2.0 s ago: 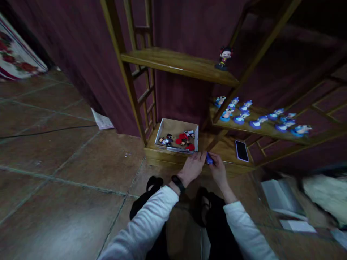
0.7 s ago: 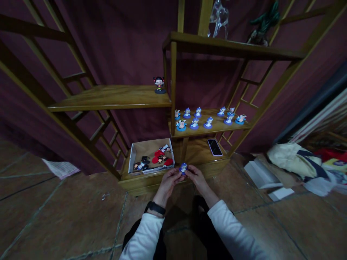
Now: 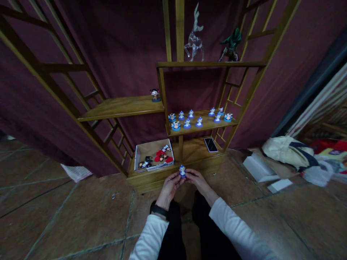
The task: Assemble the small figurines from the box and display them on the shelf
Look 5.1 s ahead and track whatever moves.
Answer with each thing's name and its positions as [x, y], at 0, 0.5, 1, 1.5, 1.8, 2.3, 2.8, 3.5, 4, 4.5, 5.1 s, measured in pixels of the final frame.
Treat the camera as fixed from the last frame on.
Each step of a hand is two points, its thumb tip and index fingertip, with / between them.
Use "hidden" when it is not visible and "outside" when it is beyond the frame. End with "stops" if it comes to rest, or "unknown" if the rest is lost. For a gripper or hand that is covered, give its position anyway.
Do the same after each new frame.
blue-haired figurine on purple base: [182, 172] [186, 177] [186, 177] [184, 178] [184, 177] [184, 176] [199, 159] [213, 138] [217, 131] [212, 124] [209, 118]
left hand: [181, 176]/[181, 172] [186, 181]/[185, 178] [189, 182]/[185, 177] [184, 182]/[181, 174] [185, 181]/[182, 175] [186, 179]/[184, 176] [197, 163]/[196, 161] [211, 143]/[209, 140] [215, 135]/[212, 134] [211, 136]/[209, 133] [199, 156]/[197, 155]
right hand: [187, 175]/[185, 172] [189, 178]/[187, 176] [188, 180]/[186, 176] [185, 182]/[184, 175] [185, 180]/[184, 175] [188, 178]/[186, 176] [201, 162]/[199, 160] [212, 142]/[210, 136] [214, 135]/[213, 128] unknown

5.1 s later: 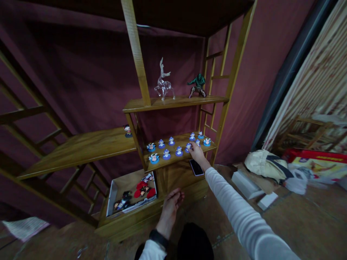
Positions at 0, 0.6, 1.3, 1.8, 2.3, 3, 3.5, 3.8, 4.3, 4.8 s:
left hand: [181, 193]/[180, 190] [170, 208]/[170, 203] [161, 234]/[166, 230] [160, 236]/[165, 232] unknown
right hand: [189, 149]/[188, 143] [189, 149]/[190, 142] [197, 146]/[199, 143] [198, 145]/[200, 145] [183, 153]/[184, 148] [177, 154]/[180, 150] [177, 154]/[181, 150] [178, 154]/[181, 149] [189, 150]/[193, 146] [189, 151]/[192, 146]

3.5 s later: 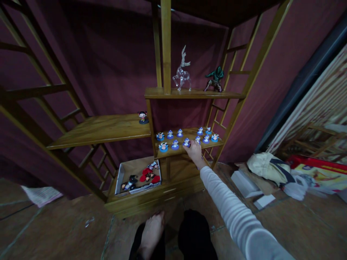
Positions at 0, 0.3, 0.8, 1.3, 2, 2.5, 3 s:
left hand: [162, 217]/[165, 219] [160, 214]/[164, 213] [158, 214]/[162, 215] [158, 215]/[162, 216] [158, 199]/[160, 198] [117, 184]/[114, 183] [106, 183]/[103, 182]
right hand: [185, 145]/[189, 142] [186, 145]/[189, 141] [196, 143]/[201, 139] [196, 144]/[200, 139] [196, 163]/[196, 157] [160, 187]/[155, 184] [136, 180]/[132, 181]

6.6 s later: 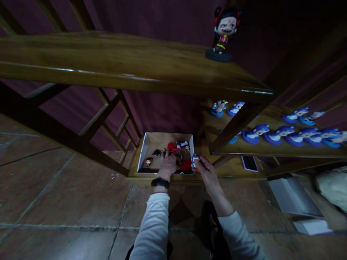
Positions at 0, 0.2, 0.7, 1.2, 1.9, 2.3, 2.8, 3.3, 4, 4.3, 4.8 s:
blue-haired figurine in white robe: [195, 160] [195, 161] [195, 161] [194, 164] [195, 164] [196, 164] [195, 165] [189, 168] [194, 173] [195, 176] [196, 177]
round red base: [187, 165] [187, 165] [187, 165] [187, 165] hidden hidden [184, 168] [184, 174] [189, 179] [190, 183] [191, 184]
left hand: [179, 167]/[182, 162] [165, 160]/[171, 156] [165, 161]/[168, 156] [149, 157]/[150, 155] [187, 164]/[189, 161] [186, 162]/[187, 158] [185, 168]/[183, 166] [184, 170]/[183, 171] [190, 174]/[189, 177] [190, 176]/[189, 178] [193, 177]/[194, 180]
right hand: [196, 161]/[195, 158] [196, 161]/[195, 158] [195, 161]/[193, 158] [194, 164]/[194, 161] [195, 164]/[195, 161] [196, 164]/[196, 161] [196, 166]/[196, 160] [190, 171]/[190, 163] [195, 175]/[196, 169] [196, 179]/[196, 172] [197, 180]/[198, 173]

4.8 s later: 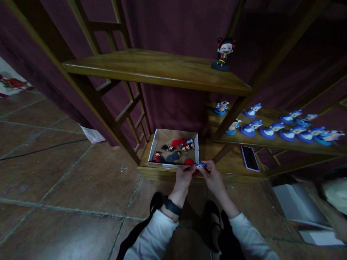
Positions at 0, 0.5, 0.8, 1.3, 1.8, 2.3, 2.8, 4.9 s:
left hand: [197, 166]/[197, 168] [195, 166]/[195, 168] [194, 164]/[192, 167] [195, 164]/[195, 164] [197, 169]/[195, 168] [192, 162]/[194, 163] [192, 162]/[192, 161] [202, 176]/[200, 169]

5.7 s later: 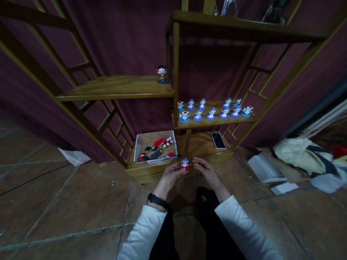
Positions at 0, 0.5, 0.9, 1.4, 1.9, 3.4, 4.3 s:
blue-haired figurine in white robe: [185, 163] [193, 178] [192, 180] [196, 183] stops
round red base: [185, 169] [194, 187] [192, 190] [191, 183] [190, 181] [190, 184] [195, 185]
left hand: [186, 170]/[186, 163] [194, 186]/[194, 182] [191, 185]/[191, 182] [193, 188]/[192, 180] [194, 188]/[192, 181] [197, 191]/[194, 180] [192, 190]/[193, 179]
right hand: [196, 165]/[193, 158] [197, 182]/[193, 179] [196, 184]/[194, 183] [195, 190]/[194, 180] [196, 188]/[195, 179] [196, 187]/[195, 182] [195, 186]/[194, 176]

